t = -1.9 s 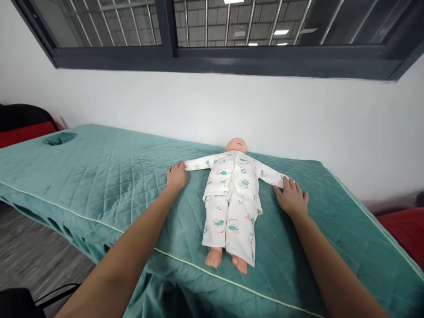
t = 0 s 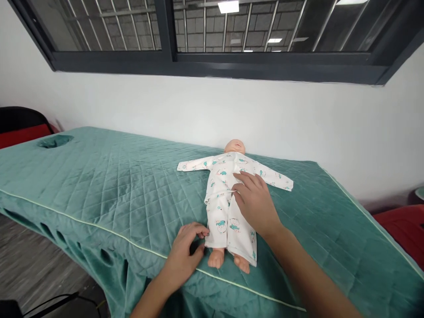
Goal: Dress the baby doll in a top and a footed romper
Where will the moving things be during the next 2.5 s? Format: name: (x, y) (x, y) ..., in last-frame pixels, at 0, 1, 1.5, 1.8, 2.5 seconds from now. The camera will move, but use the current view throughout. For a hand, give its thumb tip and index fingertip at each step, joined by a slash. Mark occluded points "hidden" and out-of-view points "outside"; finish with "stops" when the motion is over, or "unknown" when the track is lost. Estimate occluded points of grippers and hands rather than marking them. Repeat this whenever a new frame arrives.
left hand: (201, 242)/(209, 235) (199, 244)/(201, 242) (199, 245)/(200, 240) (201, 252)/(205, 242) (227, 257)/(234, 255)
right hand: (237, 190)/(231, 192) (228, 249)/(223, 252) (225, 250)/(219, 251) (243, 257)/(233, 247) (256, 262)/(253, 267)

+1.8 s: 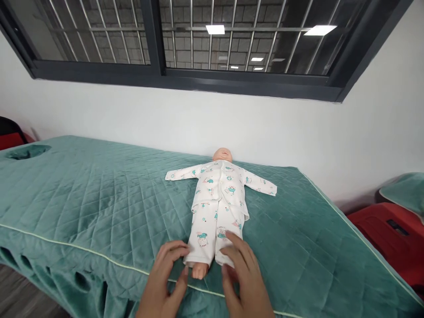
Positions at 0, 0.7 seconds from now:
left hand: (187, 263)/(192, 252) (213, 266)/(220, 263)
right hand: (229, 265)/(218, 255) (241, 269)/(239, 274)

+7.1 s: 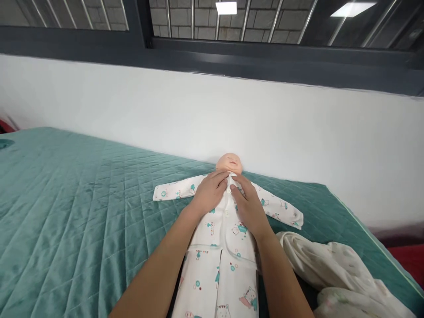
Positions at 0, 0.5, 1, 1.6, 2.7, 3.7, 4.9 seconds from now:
left hand: (225, 179)/(232, 173) (224, 179)/(231, 174) (224, 179)/(234, 174) (224, 180)/(236, 177) (223, 179)/(232, 175) (228, 191)/(232, 183) (225, 205)/(231, 201)
right hand: (233, 185)/(230, 177) (231, 185)/(226, 178) (231, 185)/(227, 178) (231, 184)/(234, 175) (236, 185)/(236, 179) (234, 205)/(231, 194) (236, 208)/(238, 206)

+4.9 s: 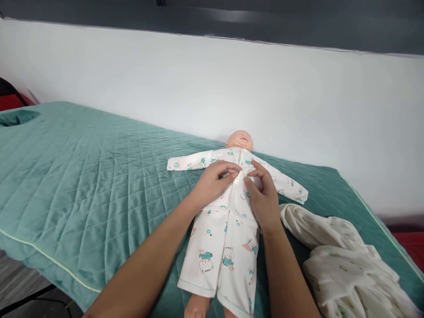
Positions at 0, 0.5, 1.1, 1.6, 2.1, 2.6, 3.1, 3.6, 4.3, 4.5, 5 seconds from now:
white printed baby top: (235, 184) (234, 183) (234, 184) (233, 184) (233, 184) (233, 183) (234, 184) (234, 174) (233, 172) (234, 175) (235, 177)
left hand: (236, 174)/(242, 171) (236, 182)/(239, 175) (233, 184)/(242, 177) (234, 182)/(242, 180) (230, 185)/(241, 179) (232, 184)/(239, 177) (236, 185)/(242, 178) (215, 159)/(215, 152) (207, 161)/(209, 157) (191, 158)/(195, 153) (213, 158)/(216, 153)
right hand: (247, 177)/(248, 176) (246, 180)/(242, 180) (240, 182)/(238, 182) (240, 181)/(238, 183) (239, 181)/(237, 183) (238, 183)/(236, 184) (234, 184)/(238, 185) unknown

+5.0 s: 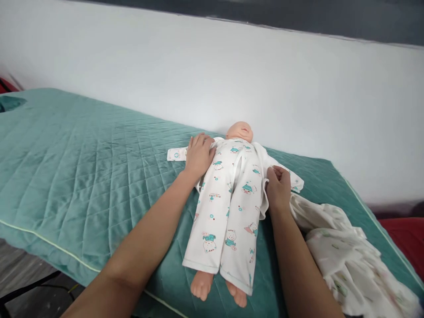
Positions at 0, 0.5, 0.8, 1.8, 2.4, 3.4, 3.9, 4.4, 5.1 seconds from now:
baby doll: (233, 181) (233, 181) (233, 181) (233, 181) (235, 180) (247, 181) (243, 184) (239, 184) (232, 181)
white printed baby top: (235, 167) (236, 168) (236, 169) (235, 169) (236, 167) (210, 173) (211, 174) (234, 175) (234, 175)
left hand: (214, 148)/(217, 144) (213, 147)/(219, 141) (207, 145)/(214, 142) (203, 146)/(208, 143) (203, 147)/(205, 144) (192, 153)/(200, 147) (192, 152)/(197, 146) (201, 153)/(203, 143) (196, 156)/(199, 143)
right hand: (270, 167)/(273, 166) (264, 159)/(269, 156) (267, 158)/(264, 153) (276, 170)/(270, 161) (209, 149)/(208, 148) (225, 142)/(226, 142) (215, 148)/(216, 146) (264, 150)/(258, 147) (275, 166)/(273, 160)

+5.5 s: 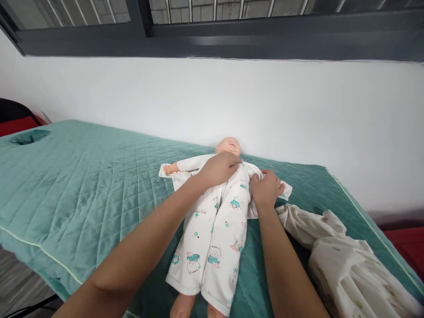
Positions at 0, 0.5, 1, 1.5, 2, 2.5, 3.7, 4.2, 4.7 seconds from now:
baby doll: (221, 192) (217, 189) (211, 188) (206, 183) (202, 182) (205, 190) (209, 191) stops
white printed baby top: (229, 186) (238, 189) (245, 196) (248, 194) (250, 195) (252, 195) (217, 185) stops
white printed baby pants: (213, 226) (213, 226) (213, 226) (213, 226) (213, 226) (213, 226) (195, 223) (195, 234) (197, 240)
left hand: (237, 165)/(241, 169) (251, 179)/(252, 175) (249, 181)/(250, 178) (242, 166)/(248, 160) (236, 163)/(241, 158) (245, 174)/(248, 168) (204, 165)/(201, 165) (201, 170)/(200, 175) (192, 188)/(191, 189)
right hand: (257, 175)/(259, 172) (258, 175)/(259, 173) (260, 176)/(262, 175) (271, 177)/(272, 179) unknown

